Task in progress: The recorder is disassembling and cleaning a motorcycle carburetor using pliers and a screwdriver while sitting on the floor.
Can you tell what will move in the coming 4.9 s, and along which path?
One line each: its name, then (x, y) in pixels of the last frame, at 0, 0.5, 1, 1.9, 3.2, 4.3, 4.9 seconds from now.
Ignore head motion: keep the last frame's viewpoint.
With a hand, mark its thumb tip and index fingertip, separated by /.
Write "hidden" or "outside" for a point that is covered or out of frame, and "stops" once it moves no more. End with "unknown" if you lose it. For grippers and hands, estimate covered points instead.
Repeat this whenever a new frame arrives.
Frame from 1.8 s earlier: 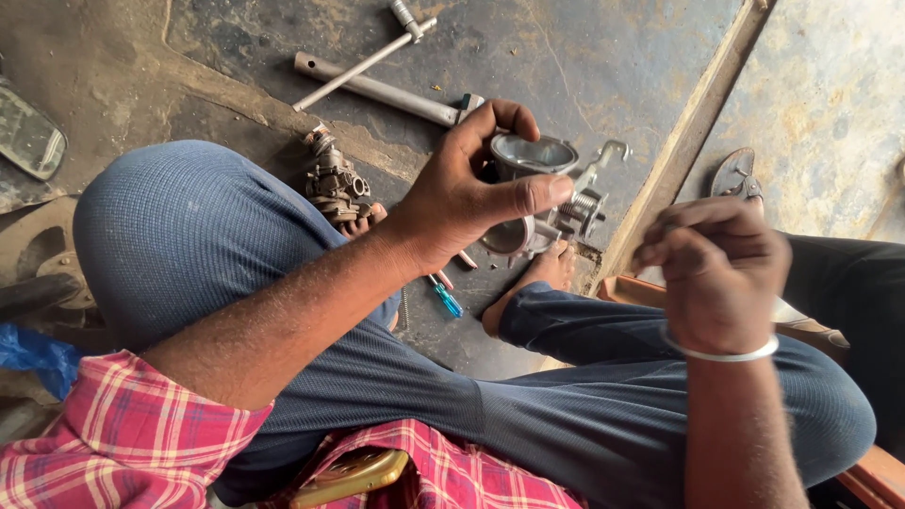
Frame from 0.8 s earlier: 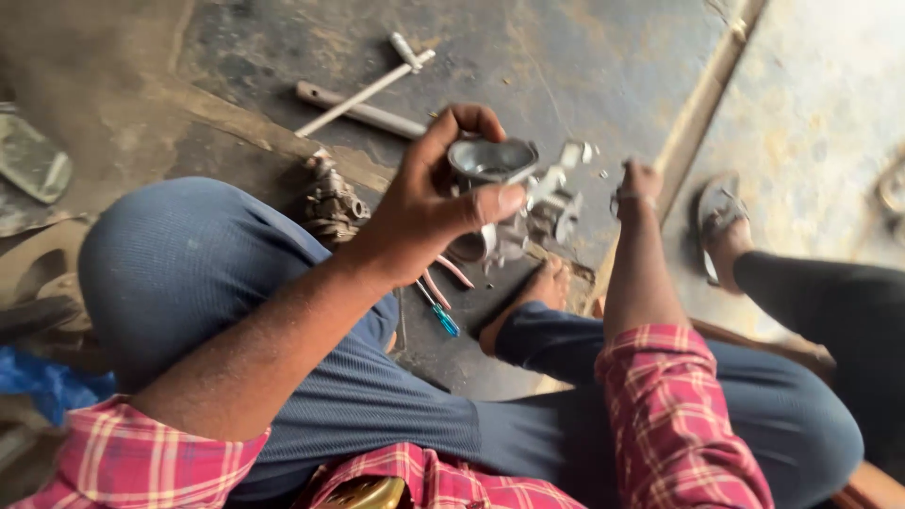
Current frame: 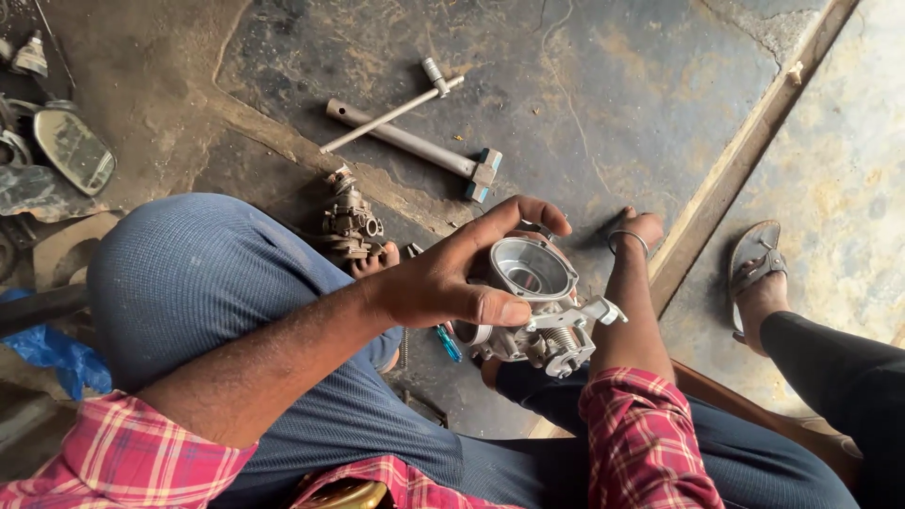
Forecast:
silver carburetor body: (537, 304) (524, 299) (538, 320) (559, 357) (557, 342) (558, 335) (541, 325)
left hand: (511, 318)/(561, 226) (515, 316)/(554, 229) (535, 370)/(568, 260) (555, 425)/(567, 334) (568, 414)/(559, 326) (568, 399)/(556, 313) (535, 333)/(566, 261)
right hand: (627, 207)/(635, 216) (557, 178)/(560, 167) (729, 249)/(730, 215) (577, 389)/(617, 337) (573, 372)/(600, 328) (577, 369)/(606, 328) (601, 383)/(593, 326)

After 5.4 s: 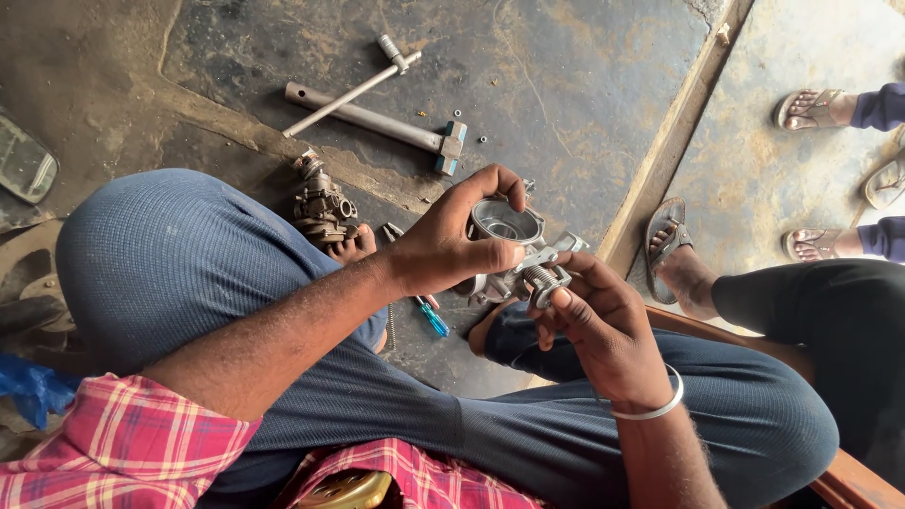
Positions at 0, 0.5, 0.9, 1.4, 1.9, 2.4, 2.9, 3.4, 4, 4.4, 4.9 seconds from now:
silver carburetor body: (509, 252) (510, 254) (510, 258) (507, 255) (505, 252) (503, 249) (503, 249) (505, 247) (506, 248) (501, 184) (467, 156)
blue-handled screwdriver: (428, 312) (428, 312) (428, 312) (428, 312) (428, 312) (428, 312) (428, 312) (428, 312) (428, 312) (428, 312) (499, 274)
left hand: (513, 259)/(519, 211) (516, 258)/(520, 214) (510, 244)/(520, 212) (514, 232)/(510, 212) (518, 230)/(515, 209) (521, 219)/(513, 210) (521, 215)/(510, 214) (520, 220)/(507, 207) (518, 223)/(505, 205) (485, 158)/(474, 141) (459, 139)/(445, 116)
right hand: (566, 295)/(550, 261) (566, 296)/(548, 267) (566, 297)/(552, 266) (529, 304)/(550, 253) (530, 303)/(549, 260) (528, 297)/(549, 256) (527, 297)/(548, 257) (532, 289)/(555, 254) (538, 291)/(557, 252) (493, 249)/(492, 240) (424, 307)/(424, 290)

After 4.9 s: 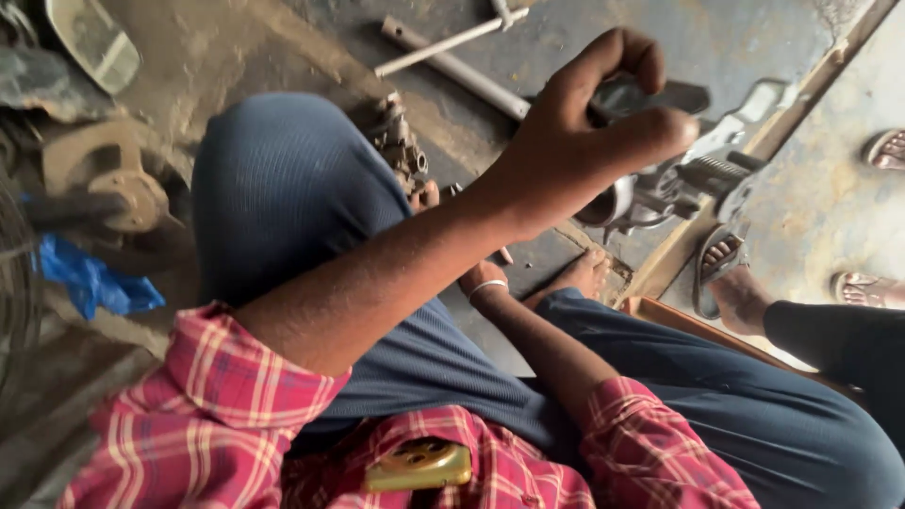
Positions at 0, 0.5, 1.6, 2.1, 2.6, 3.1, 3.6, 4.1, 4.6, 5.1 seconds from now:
silver carburetor body: (662, 158) (655, 177) (641, 212) (645, 225) (645, 260) (627, 222) (602, 214) (601, 207) (607, 218) (600, 218)
blue-handled screwdriver: (595, 275) (714, 251) outside (837, 344) (697, 314) (652, 302) (799, 297) (733, 290) (903, 325) (740, 290)
left hand: (668, 140)/(642, 109) (677, 152)/(656, 116) (656, 182)/(630, 160) (660, 224)/(642, 177) (651, 318)/(696, 227) (631, 236)/(608, 157) (585, 200)/(594, 177) (575, 183)/(586, 185) (582, 190)/(591, 190) (580, 194)/(588, 193)
right hand: (464, 285)/(467, 269) (714, 240)/(712, 233) (885, 370)/(892, 325) (780, 318)/(788, 307) (677, 309)/(659, 288) (625, 288)/(638, 280) (754, 279)/(744, 270) (771, 292)/(751, 290) (882, 314)/(852, 305) (754, 287)/(734, 287)

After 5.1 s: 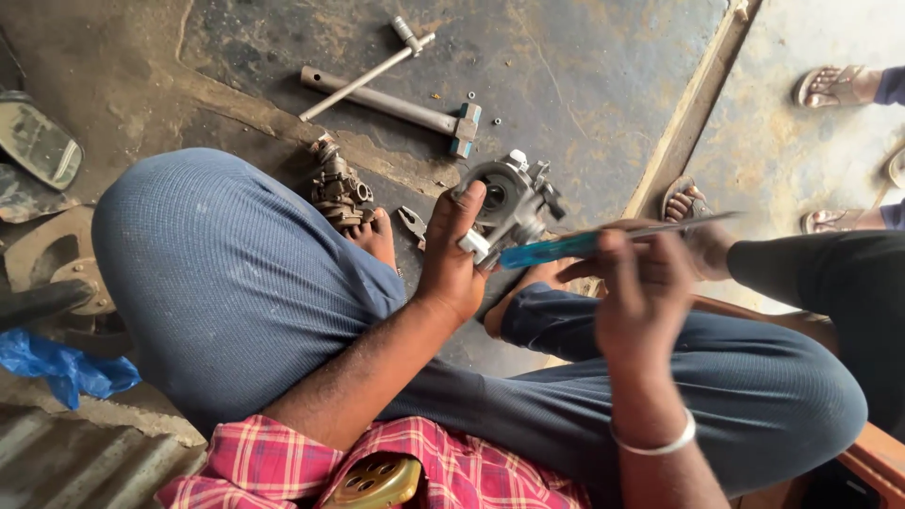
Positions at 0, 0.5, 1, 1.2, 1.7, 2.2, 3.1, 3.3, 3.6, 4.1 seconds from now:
silver carburetor body: (503, 204) (509, 205) (506, 203) (504, 207) (512, 207) (507, 209) (486, 190) (497, 186) (500, 190) (503, 191)
blue-handled screwdriver: (608, 240) (747, 250) (607, 239) (720, 229) (687, 222) (629, 249) (579, 268) (531, 279) (521, 288) (524, 287)
left hand: (475, 186)/(491, 184) (477, 189)/(492, 186) (477, 183)/(498, 186) (481, 186)/(507, 204) (492, 193)/(492, 194) (483, 198)/(489, 188) (466, 178)/(494, 186) (475, 182)/(479, 188) (498, 191)/(480, 188) (503, 194)/(482, 192)
right hand: (640, 235)/(629, 240) (727, 243)/(708, 243) (642, 228)/(627, 233) (743, 224)/(717, 228) (707, 214)/(686, 217) (724, 268)/(716, 243) (592, 237)/(584, 252) (532, 232)/(508, 268) (525, 234)/(499, 264) (520, 235)/(504, 251)

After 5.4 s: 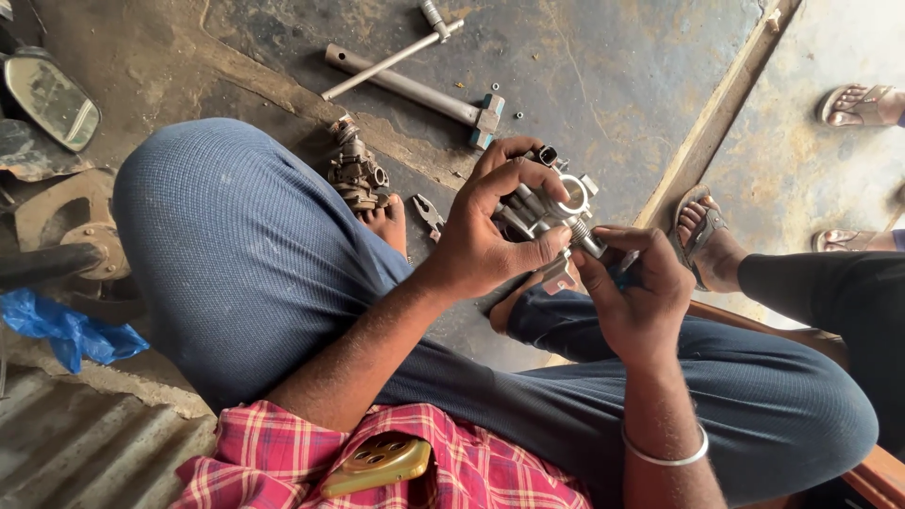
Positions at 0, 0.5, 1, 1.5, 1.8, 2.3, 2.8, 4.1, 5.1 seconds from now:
silver carburetor body: (549, 209) (550, 208) (550, 210) (548, 225) (554, 248) (548, 233) stops
blue-handled screwdriver: (624, 263) (632, 263) (628, 272) (637, 295) (659, 282) (623, 281) (593, 274) (601, 294) (607, 290)
left hand: (567, 243)/(560, 201) (568, 239)/(557, 197) (565, 239)/(555, 199) (549, 246)/(543, 205) (558, 247)/(567, 203) (563, 235)/(561, 211) (572, 243)/(543, 212) (544, 199)/(532, 184) (537, 191)/(518, 181)
right hand: (574, 256)/(598, 238) (578, 253)/(606, 237) (575, 261)/(602, 240) (584, 288)/(613, 253) (605, 279)/(617, 241) (608, 254)/(588, 234) (585, 249)/(588, 231) (561, 276)/(598, 241) (562, 273)/(598, 241)

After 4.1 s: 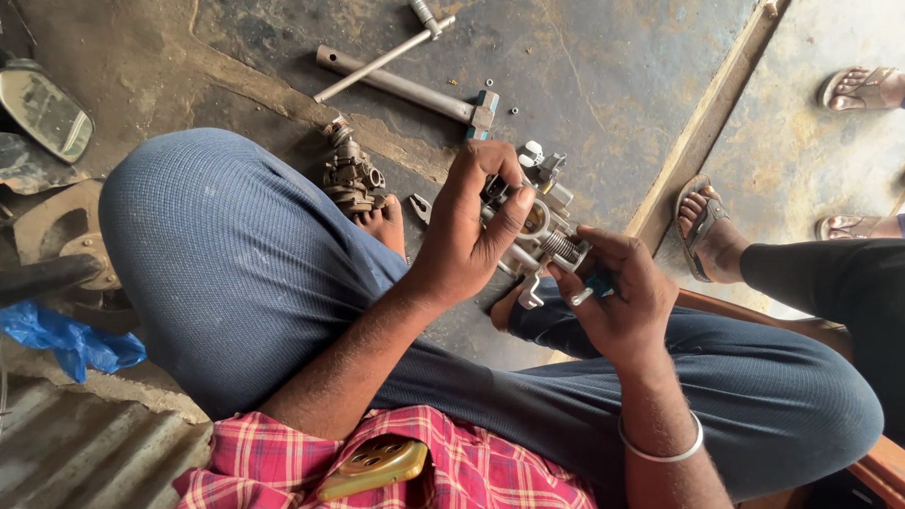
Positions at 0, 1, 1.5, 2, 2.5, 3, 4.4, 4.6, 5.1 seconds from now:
silver carburetor body: (534, 230) (536, 229) (525, 258) (544, 224) (547, 212) (551, 214) (532, 243) stops
blue-handled screwdriver: (594, 288) (599, 284) (612, 276) (601, 263) (599, 255) (608, 250) (554, 271) (546, 267) (538, 264)
left hand: (530, 195)/(517, 180) (523, 187)/(503, 178) (524, 189)/(513, 196) (555, 254)/(550, 211) (540, 241)/(541, 206) (544, 223)/(549, 202) (540, 205)/(521, 220) (540, 203)/(516, 225) (540, 197)/(524, 205)
right hand: (553, 272)/(588, 235) (554, 268)/(589, 235) (575, 264)/(564, 251) (574, 246)/(576, 230) (571, 241)/(569, 231) (593, 226)/(577, 221) (516, 275)/(542, 222) (515, 273)/(536, 221) (521, 266)/(541, 220)

